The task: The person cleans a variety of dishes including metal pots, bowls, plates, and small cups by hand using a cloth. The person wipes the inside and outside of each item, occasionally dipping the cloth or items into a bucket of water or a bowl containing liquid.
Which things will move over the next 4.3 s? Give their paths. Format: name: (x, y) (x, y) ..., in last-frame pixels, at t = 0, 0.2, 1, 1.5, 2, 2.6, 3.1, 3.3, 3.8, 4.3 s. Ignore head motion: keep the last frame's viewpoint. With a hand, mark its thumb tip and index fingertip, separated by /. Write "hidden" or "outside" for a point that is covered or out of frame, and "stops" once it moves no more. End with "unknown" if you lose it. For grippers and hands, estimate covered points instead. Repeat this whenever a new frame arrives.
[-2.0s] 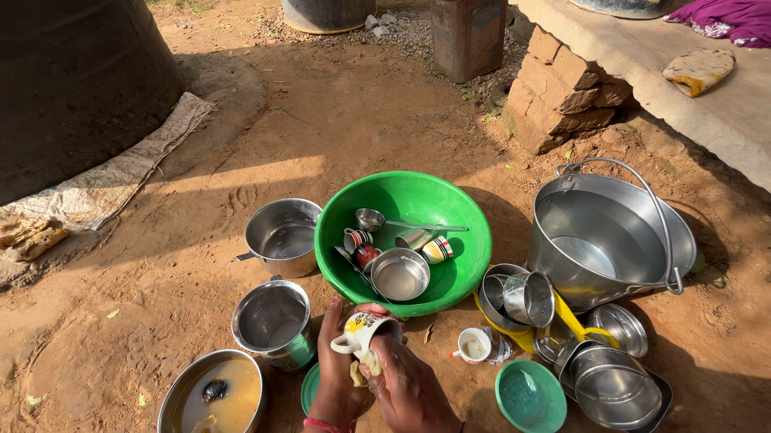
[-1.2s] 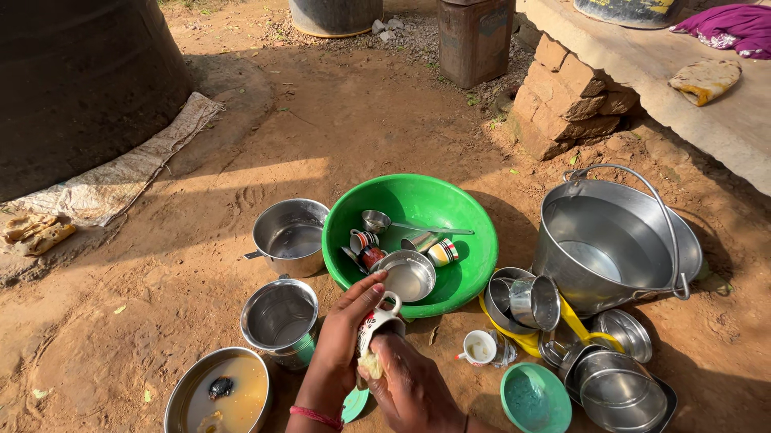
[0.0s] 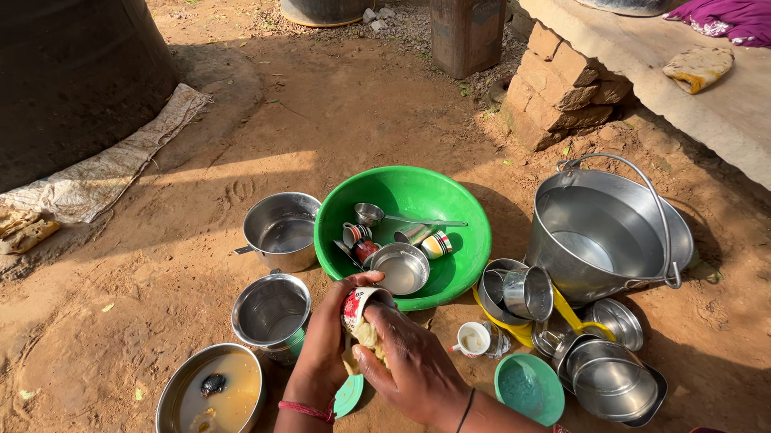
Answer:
white mug with red and yellow print: (365, 309) (364, 310) (367, 326) (373, 306) (349, 296) (368, 299) (379, 290) (380, 312) (375, 308) (383, 312)
yellowish washing cloth: (365, 338) (363, 339) (358, 370) (390, 324) (350, 335) (369, 328) (391, 319) (382, 352) (380, 330) (382, 349)
left hand: (351, 279)/(379, 276) (350, 285)/(376, 279) (355, 288)/(381, 282) (334, 274)/(385, 286) (314, 278)/(355, 275) (337, 263)/(375, 257) (366, 263)/(361, 243) (363, 273)/(353, 250) (349, 277)/(384, 281) (366, 279)/(389, 282)
right hand: (360, 344)/(366, 305) (358, 345)/(361, 313) (367, 362)/(369, 330) (379, 320)/(383, 294) (353, 362)/(351, 298) (368, 326)/(373, 294) (385, 320)/(386, 295) (386, 348)/(376, 328) (379, 321)/(384, 289) (384, 343)/(386, 313)

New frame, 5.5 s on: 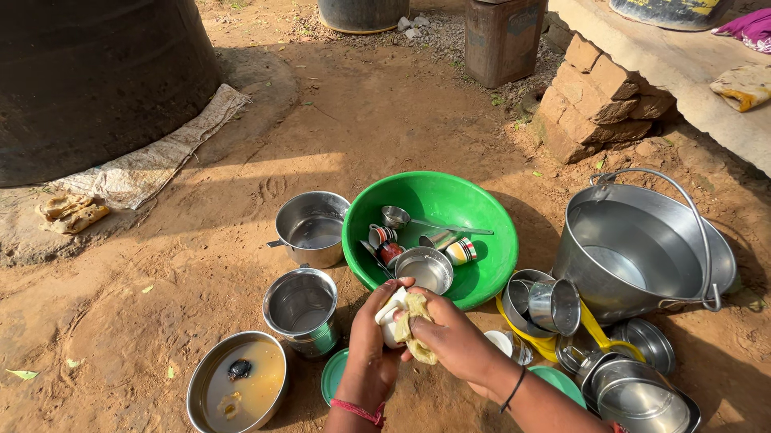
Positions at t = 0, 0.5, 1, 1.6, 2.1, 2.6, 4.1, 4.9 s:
white mug with red and yellow print: (395, 316) (408, 316) (407, 308) (398, 312) (440, 310) (456, 315) (499, 375) (499, 375)
yellowish washing cloth: (417, 327) (435, 307) (429, 311) (413, 326) (472, 326) (490, 342) (450, 311) (440, 323)
left hand: (388, 284)/(409, 283) (392, 288)/(410, 284) (379, 283)/(411, 277) (386, 293)/(374, 289) (414, 295)/(405, 270) (420, 288)/(425, 270) (427, 321)/(423, 312) (396, 301)/(390, 297)
right hand: (413, 318)/(396, 291) (429, 313)/(425, 285) (424, 303)/(410, 291) (428, 333)/(409, 294) (438, 314)/(424, 296) (470, 283)/(447, 297) (455, 311)/(443, 296) (420, 307)/(415, 311)

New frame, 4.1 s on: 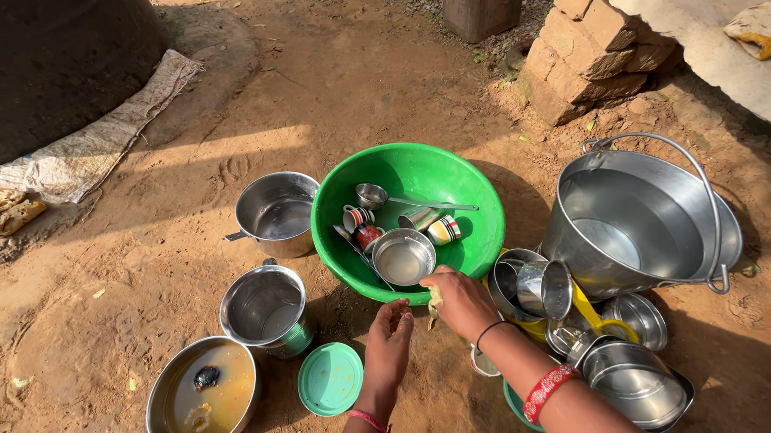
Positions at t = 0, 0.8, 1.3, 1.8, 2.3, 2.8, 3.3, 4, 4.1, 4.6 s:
yellowish washing cloth: (434, 301) (424, 315) (403, 359) (293, 398) (312, 391) (489, 296) (464, 332) (436, 317) (426, 338) (459, 344)
large steel ladle: (360, 254) (353, 251) (283, 331) (235, 415) (218, 380) (418, 333) (434, 375) (417, 368) (403, 381) (422, 371)
left hand: (409, 315)/(405, 304) (372, 297)/(367, 289) (304, 332)/(344, 322) (252, 392)/(287, 379) (259, 350)/(266, 344) (402, 358)/(398, 355) (412, 381)/(408, 379) (399, 371)/(397, 364) (400, 377)/(398, 361) (401, 375)/(399, 367)
right hand: (440, 301)/(426, 284) (401, 299)/(396, 303) (377, 335)/(367, 336) (289, 384)/(296, 372) (303, 375)/(291, 364) (478, 279)/(480, 264) (447, 346)/(444, 301) (479, 309)/(412, 263) (464, 330)/(389, 304) (457, 335)/(460, 336)

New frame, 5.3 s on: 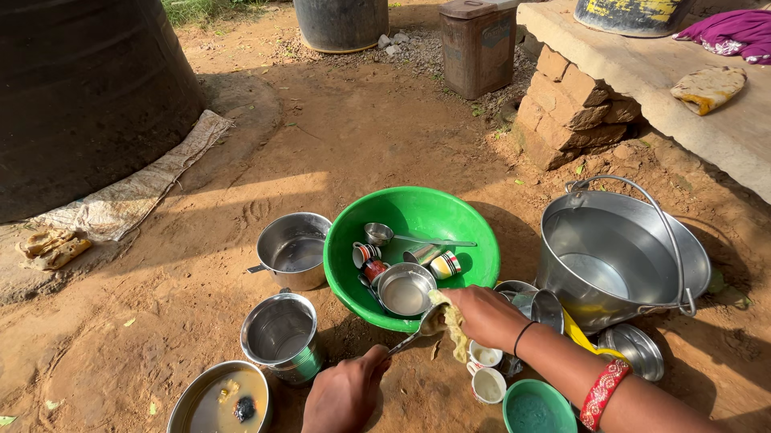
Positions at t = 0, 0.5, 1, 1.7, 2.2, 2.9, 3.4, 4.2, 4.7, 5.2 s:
yellowish washing cloth: (451, 322) (432, 280) (420, 355) (411, 301) (442, 302) (436, 258) (435, 329) (424, 362) (433, 251) (440, 331)
large steel ladle: (411, 339) (402, 314) (400, 362) (420, 269) (408, 332) (406, 291) (397, 336) (402, 360) (403, 300) (410, 345)
left hand: (383, 366)/(382, 363) (388, 343)/(384, 340) (399, 373)/(392, 361) (404, 334)/(398, 338) (387, 356)/(372, 360) (388, 322)/(384, 347) (378, 353)/(359, 360) (402, 367)/(386, 370) (393, 334)/(381, 340) (393, 367)/(382, 369)
right hand: (456, 314)/(434, 298) (423, 281)/(422, 273) (435, 342)/(432, 345) (415, 292)/(404, 285) (464, 301)/(430, 301) (451, 242)/(441, 228) (447, 321)/(435, 323) (436, 345)/(410, 343) (433, 243)/(418, 227) (449, 314)/(431, 308)

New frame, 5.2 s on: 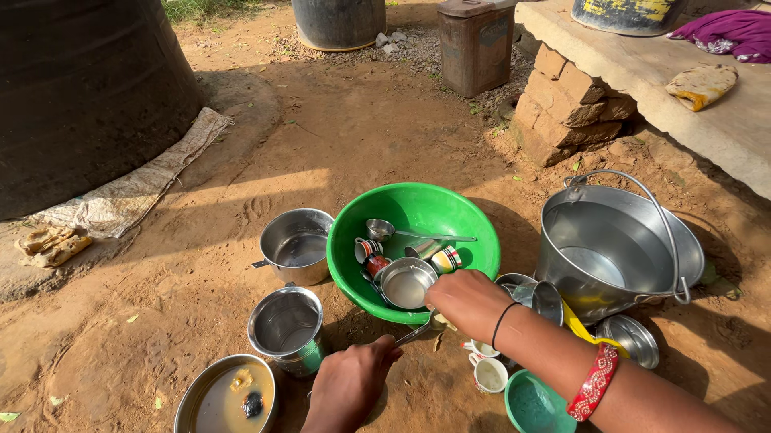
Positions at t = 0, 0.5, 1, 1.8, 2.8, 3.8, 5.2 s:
yellowish washing cloth: (442, 321) (411, 304) (430, 302) (410, 302) (430, 312) (437, 274) (424, 361)
large steel ladle: (413, 334) (378, 318) (397, 328) (391, 297) (390, 328) (423, 298) (374, 326)
left hand: (397, 356)/(385, 358) (370, 338)/(362, 340) (386, 345)/(373, 352) (392, 319)/(385, 335) (384, 343)/(380, 345) (418, 325)/(404, 347) (337, 305)/(347, 293)
right hand: (450, 304)/(433, 299) (403, 284)/(395, 277) (443, 296)/(426, 289) (418, 288)/(400, 273) (437, 304)/(413, 284) (458, 242)/(449, 242) (399, 337)/(393, 344)

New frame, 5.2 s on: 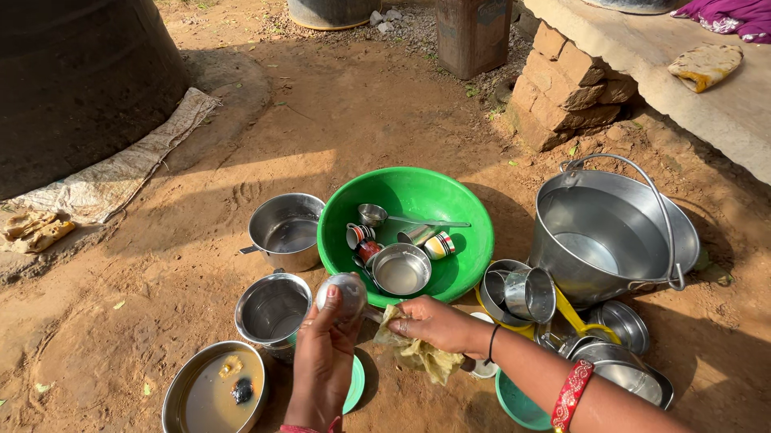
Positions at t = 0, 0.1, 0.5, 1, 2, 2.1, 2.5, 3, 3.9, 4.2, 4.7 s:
yellowish washing cloth: (418, 346) (425, 343) (410, 338) (416, 343) (394, 263) (397, 299) (457, 251) (387, 291) (510, 303) (554, 296) (496, 284)
large steel ladle: (367, 312) (356, 310) (356, 307) (363, 312) (399, 311) (404, 325) (430, 305) (393, 259) (463, 306) (529, 317) (556, 357)
left hand: (330, 291)/(341, 279) (301, 289)/(311, 280) (306, 287)/(318, 277) (318, 296)/(323, 284) (397, 325)/(388, 329) (408, 333)/(398, 330) (419, 325)/(413, 333) (392, 315)/(396, 335) (425, 315)/(425, 324) (511, 328)/(518, 328) (475, 302)/(475, 289)
right hand: (393, 323)/(387, 329) (402, 327)/(397, 334) (388, 317)/(386, 323) (392, 319)/(386, 325) (400, 259)/(401, 237) (394, 288)/(399, 270) (464, 219)/(448, 237) (406, 276)/(394, 265) (519, 294)/(497, 292) (566, 293)/(547, 279) (499, 272)/(496, 258)

